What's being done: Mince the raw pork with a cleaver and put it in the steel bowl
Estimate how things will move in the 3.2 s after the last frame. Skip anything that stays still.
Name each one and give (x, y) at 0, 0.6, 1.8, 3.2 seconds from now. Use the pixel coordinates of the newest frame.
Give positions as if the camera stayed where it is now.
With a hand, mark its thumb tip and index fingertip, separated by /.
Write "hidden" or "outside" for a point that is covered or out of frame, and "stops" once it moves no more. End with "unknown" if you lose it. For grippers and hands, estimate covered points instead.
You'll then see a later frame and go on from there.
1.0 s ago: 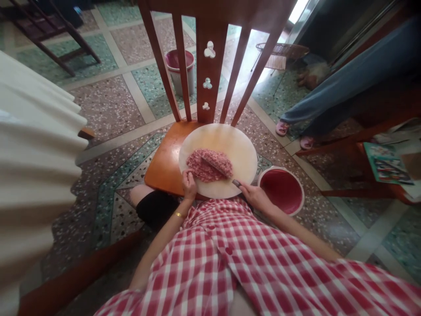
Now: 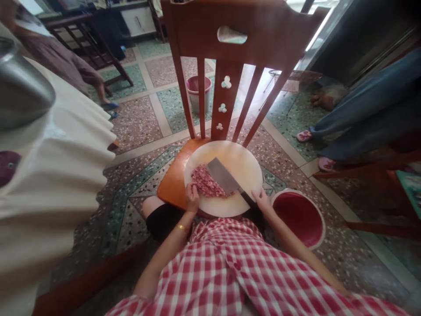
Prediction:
steel cleaver with black handle: (225, 178) (216, 177) (209, 180) (222, 194)
left hand: (194, 186)/(196, 185) (187, 181)/(190, 179) (186, 182)/(190, 180) (183, 185)/(186, 185)
right hand: (252, 190)/(255, 185) (232, 198)/(232, 203) (226, 196)/(221, 185) (236, 207)/(231, 196)

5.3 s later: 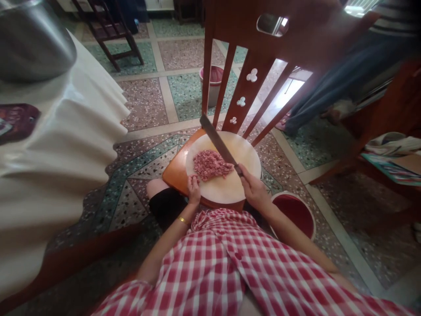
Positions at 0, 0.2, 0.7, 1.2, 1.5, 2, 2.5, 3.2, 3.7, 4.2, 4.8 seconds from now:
steel cleaver with black handle: (220, 145) (218, 165) (217, 163) (217, 155) (219, 166) (216, 164) (213, 154) (218, 174) (246, 171) (229, 166) (227, 173)
left hand: (195, 177)/(196, 178) (195, 177)/(197, 178) (195, 177)/(197, 178) (196, 177)/(198, 178) (195, 177)/(198, 178) (195, 177)/(198, 178) (195, 177)/(198, 179) (192, 178)/(195, 180) (198, 166)/(199, 163) (208, 162)/(205, 157) (225, 162)/(213, 151)
right hand: (240, 180)/(235, 166) (235, 183)/(230, 173) (233, 182)/(228, 171) (239, 181)/(234, 169) (237, 184)/(233, 175) (236, 186)/(231, 176) (238, 187)/(233, 175) (240, 192)/(235, 186) (259, 193)/(254, 189) (240, 182)/(236, 179) (234, 186)/(229, 181)

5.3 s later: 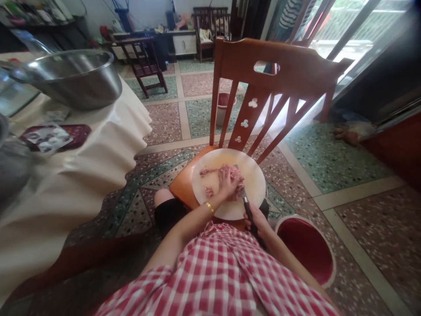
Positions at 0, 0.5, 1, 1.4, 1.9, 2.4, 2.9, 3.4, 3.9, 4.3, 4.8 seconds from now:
steel cleaver with black handle: (242, 192) (244, 191) (240, 184) (230, 193) (247, 179) (246, 186) outside outside (152, 69) (243, 162) (252, 172)
pile of minced raw pork: (231, 180) (232, 182) (226, 180) (218, 184) (233, 162) (233, 174) outside (11, 63) (11, 63) hidden hidden
left hand: (240, 176)/(232, 166) (207, 170)/(208, 165) (215, 184)/(216, 177) (223, 180)/(215, 170) (240, 160)/(231, 147) (241, 168)/(232, 155) outside unknown
right hand: (248, 201)/(244, 202) (251, 203)/(247, 202) (248, 191)/(243, 191) (236, 200)/(232, 197) (251, 188)/(246, 185) (250, 196)/(247, 199) outside (37, 16)/(42, 26) (180, 91)/(180, 101) (258, 181)/(257, 177) (260, 190)/(257, 190)

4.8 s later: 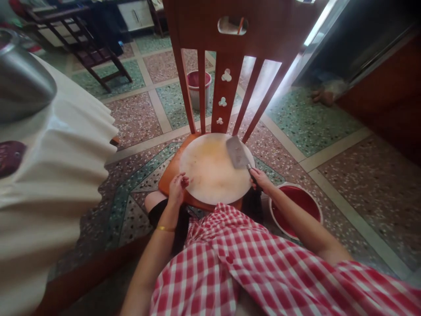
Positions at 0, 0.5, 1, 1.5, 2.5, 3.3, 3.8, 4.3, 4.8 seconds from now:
steel cleaver with black handle: (238, 154) (206, 161) (199, 153) (208, 166) (212, 176) (221, 176) (193, 179) (82, 65) hidden
left hand: (183, 175)/(184, 174) (183, 179)/(183, 178) (183, 182)/(183, 181) (185, 182)/(185, 181) (185, 184)/(185, 182) (186, 191)/(188, 186) (190, 192)/(185, 183) (43, 99)/(21, 70) outside
right hand: (249, 170)/(247, 170) (225, 171)/(222, 172) (216, 158)/(216, 162) (230, 171)/(227, 172) (237, 183)/(233, 183) (234, 195)/(232, 195) (206, 194)/(205, 194) (130, 105)/(133, 112) outside

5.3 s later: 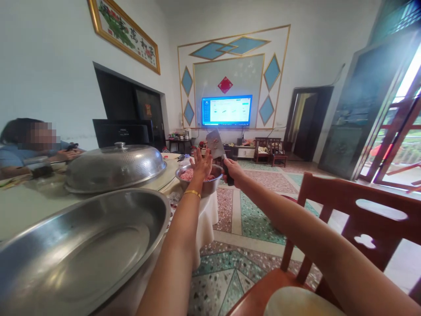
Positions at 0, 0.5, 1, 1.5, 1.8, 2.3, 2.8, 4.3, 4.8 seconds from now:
steel cleaver with black handle: (216, 146) (212, 160) (212, 156) (215, 164) (214, 166) (215, 162) (215, 169) (219, 158) (211, 163)
left hand: (210, 157)/(207, 151) (206, 169)/(209, 158) (201, 167)/(207, 157) (206, 166)/(210, 154) (213, 166)/(212, 153) (199, 164)/(200, 153) (208, 165)/(217, 153) unknown
right hand: (224, 159)/(222, 162) (218, 167)/(216, 171) (221, 162)/(221, 168) (221, 166)/(222, 173) (219, 166)/(219, 173) (228, 164)/(228, 172) (224, 167)/(225, 176) (237, 170)/(234, 174) (227, 175)/(223, 178)

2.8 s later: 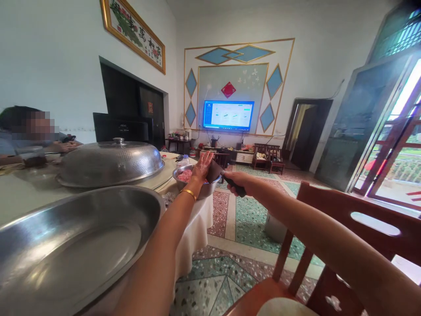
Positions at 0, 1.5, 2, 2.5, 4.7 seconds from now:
steel cleaver with black handle: (214, 171) (218, 161) (210, 165) (210, 163) (235, 176)
right hand: (223, 171)/(223, 179) (235, 174)/(232, 178) (225, 178)/(221, 182) (226, 179)/(225, 173) (261, 186)/(260, 185)

